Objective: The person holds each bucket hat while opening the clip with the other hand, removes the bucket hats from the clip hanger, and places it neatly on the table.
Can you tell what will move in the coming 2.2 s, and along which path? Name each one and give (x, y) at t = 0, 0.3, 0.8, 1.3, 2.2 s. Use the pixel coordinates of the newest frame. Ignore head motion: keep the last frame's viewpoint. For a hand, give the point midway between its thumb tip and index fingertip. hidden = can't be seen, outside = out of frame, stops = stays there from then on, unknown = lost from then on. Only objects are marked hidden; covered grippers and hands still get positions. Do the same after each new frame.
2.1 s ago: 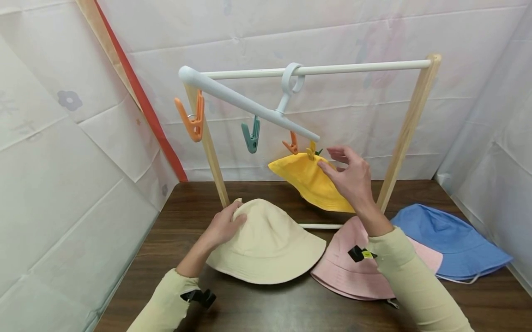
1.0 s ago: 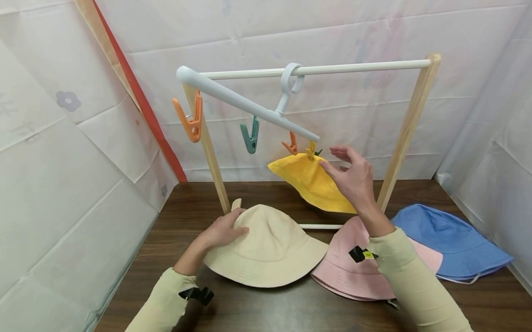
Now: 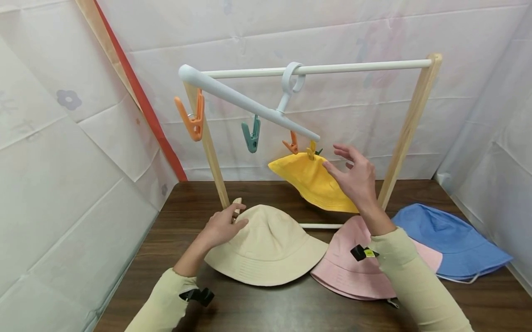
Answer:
left hand: (239, 214) (241, 211) (246, 205) (250, 202) (260, 189)

